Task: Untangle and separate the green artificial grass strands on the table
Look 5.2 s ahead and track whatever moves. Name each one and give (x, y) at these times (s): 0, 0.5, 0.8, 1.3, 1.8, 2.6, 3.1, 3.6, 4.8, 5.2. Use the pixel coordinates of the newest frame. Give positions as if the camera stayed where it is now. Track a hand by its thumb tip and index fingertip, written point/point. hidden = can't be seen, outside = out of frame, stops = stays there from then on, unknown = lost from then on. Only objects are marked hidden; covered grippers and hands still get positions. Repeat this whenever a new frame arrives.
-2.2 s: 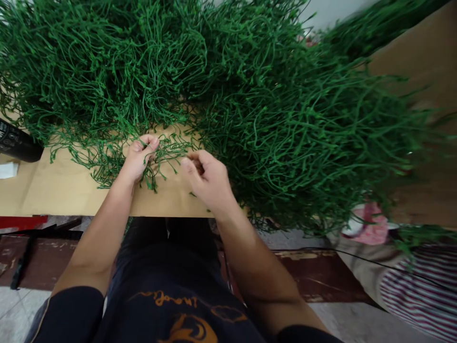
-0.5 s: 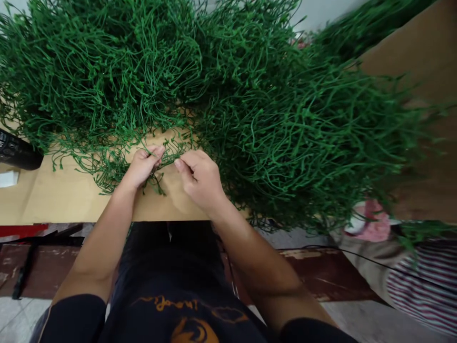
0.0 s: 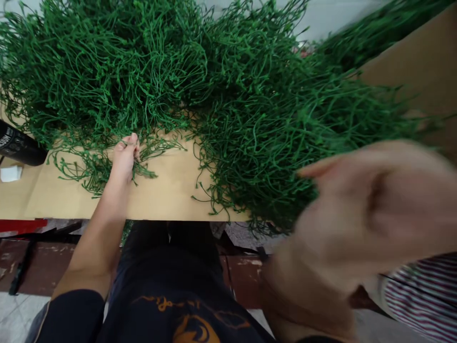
small bunch of green artificial grass: (137, 158) (136, 162) (135, 163) (143, 161) (154, 168) (158, 167) (152, 164) (156, 165) (150, 165) (155, 167)
green artificial grass strand: (238, 155) (435, 131) hidden hidden hidden hidden hidden hidden hidden hidden
left hand: (139, 128)/(136, 147) (129, 127)/(131, 149) (126, 126)/(131, 150) (156, 139)/(149, 145) (177, 157)/(167, 162) (167, 149)/(161, 150) (156, 142)/(150, 143) (167, 147)/(160, 149) (163, 144)/(154, 147) (171, 146)/(159, 151)

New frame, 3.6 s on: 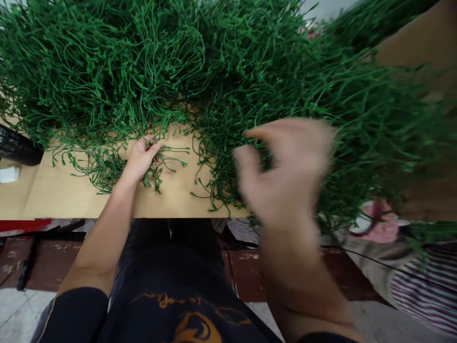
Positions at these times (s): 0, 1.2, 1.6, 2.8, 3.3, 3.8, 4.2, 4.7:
left hand: (163, 142)/(156, 145) (159, 140)/(149, 143) (167, 142)/(155, 147) (167, 145)/(163, 147) (156, 138)/(152, 143) (169, 140)/(164, 155) (175, 147)/(167, 158) (173, 144)/(167, 150)

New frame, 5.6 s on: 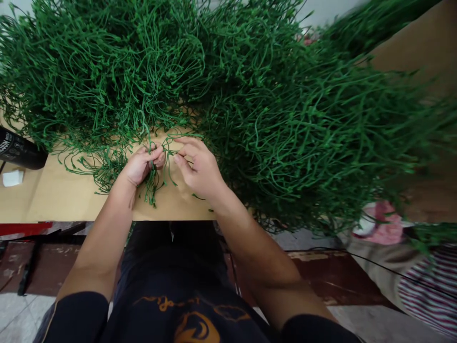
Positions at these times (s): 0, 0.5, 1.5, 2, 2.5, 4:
small bunch of green artificial grass: (152, 171) (155, 173) (157, 173) (144, 163) (155, 171) (157, 175)
green artificial grass strand: hidden hidden (170, 167) (151, 208) hidden hidden
left hand: (165, 145)/(155, 153) (173, 155)/(170, 153) (180, 153)/(172, 154) (146, 129)/(143, 138) (169, 146)/(163, 149) (179, 154)/(172, 158)
right hand: (176, 155)/(177, 163) (173, 163)/(175, 169) (175, 165)/(172, 168) (162, 208)/(160, 215) (266, 146)/(261, 121) (168, 159)/(180, 171)

